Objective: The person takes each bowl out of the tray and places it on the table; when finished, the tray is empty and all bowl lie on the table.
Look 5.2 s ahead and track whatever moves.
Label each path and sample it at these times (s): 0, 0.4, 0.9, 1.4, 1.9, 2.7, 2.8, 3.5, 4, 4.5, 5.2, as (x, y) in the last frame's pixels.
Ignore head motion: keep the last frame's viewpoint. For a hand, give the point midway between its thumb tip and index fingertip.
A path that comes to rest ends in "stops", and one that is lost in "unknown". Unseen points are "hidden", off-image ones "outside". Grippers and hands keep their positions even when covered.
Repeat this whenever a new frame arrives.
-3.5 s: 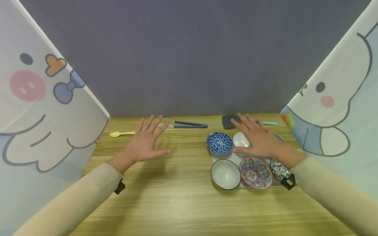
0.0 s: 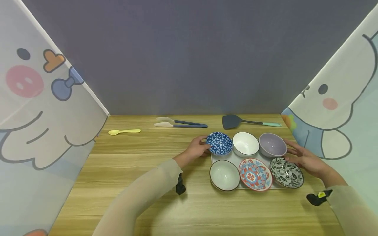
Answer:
blue floral patterned bowl: (219, 144) (219, 144) (217, 143) (207, 141) (194, 141) (179, 145) stops
small white bowl with thin rim: (246, 144) (246, 144) (243, 145) (238, 145) (233, 145) (228, 144) stops
purple bowl: (273, 146) (272, 146) (270, 146) (265, 146) (260, 146) (254, 146) stops
left hand: (210, 142) (209, 142) (206, 140) (196, 138) (183, 139) (167, 145) (166, 145) (167, 146) (164, 140) (177, 125) (208, 138)
right hand: (288, 150) (288, 148) (286, 149) (280, 149) (278, 148) (275, 144) (274, 144) (273, 145) (276, 144) (280, 146) (278, 150)

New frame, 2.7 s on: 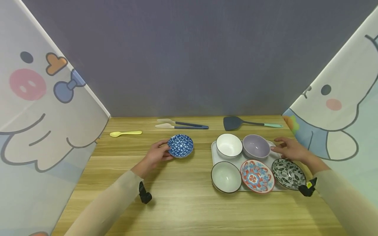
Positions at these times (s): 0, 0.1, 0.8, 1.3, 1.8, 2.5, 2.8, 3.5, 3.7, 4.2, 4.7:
left hand: (168, 147) (167, 147) (169, 148) (165, 141) (178, 127) (209, 139) (214, 144) stops
right hand: (277, 145) (276, 145) (275, 146) (277, 145) (282, 147) (280, 151) stops

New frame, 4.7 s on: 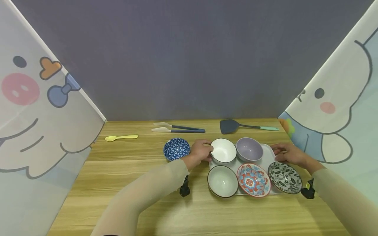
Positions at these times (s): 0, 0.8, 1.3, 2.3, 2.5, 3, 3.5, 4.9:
small white bowl with thin rim: (223, 151) (214, 140) (199, 139) (159, 141) (152, 142) (145, 149) (147, 151) (147, 153)
left hand: (212, 147) (202, 137) (186, 135) (144, 138) (136, 141) (130, 149) (132, 152) (132, 155)

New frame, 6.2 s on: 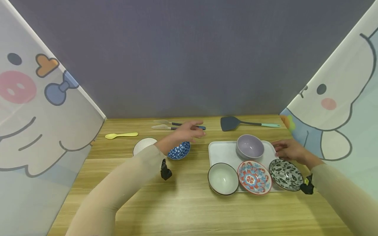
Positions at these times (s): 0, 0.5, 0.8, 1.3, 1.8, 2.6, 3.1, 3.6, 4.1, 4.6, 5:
purple bowl: (250, 147) (250, 147) (250, 147) (250, 147) (250, 147) (253, 147) (252, 148) (247, 147) (240, 141) (221, 134) (197, 128)
left hand: (204, 128) (233, 139) (240, 143) (242, 148) (244, 149) (246, 147) (244, 147) (239, 145) (230, 138) (210, 132) (185, 128)

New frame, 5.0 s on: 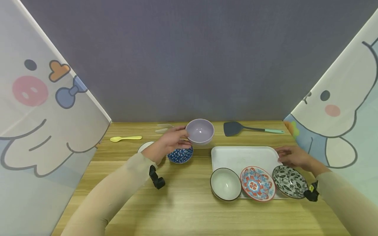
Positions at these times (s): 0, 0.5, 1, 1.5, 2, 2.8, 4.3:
purple bowl: (200, 132) (168, 129) (134, 138) (120, 149) (120, 156) stops
left hand: (188, 132) (155, 130) (119, 141) (102, 153) (103, 160) (103, 162) (150, 153)

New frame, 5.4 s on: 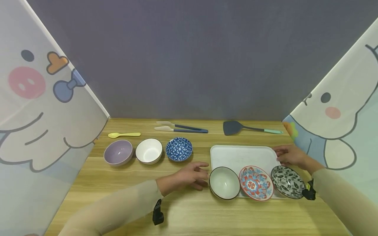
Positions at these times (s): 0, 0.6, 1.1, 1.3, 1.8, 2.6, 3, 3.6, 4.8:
off-white bowl with dark brown rim: (224, 183) (225, 183) (225, 183) (225, 183) (220, 181) (193, 179) (190, 178) (190, 178) (192, 183)
left hand: (209, 175) (217, 181) (216, 182) (216, 181) (210, 177) (182, 177) (178, 176) (178, 177) (231, 168)

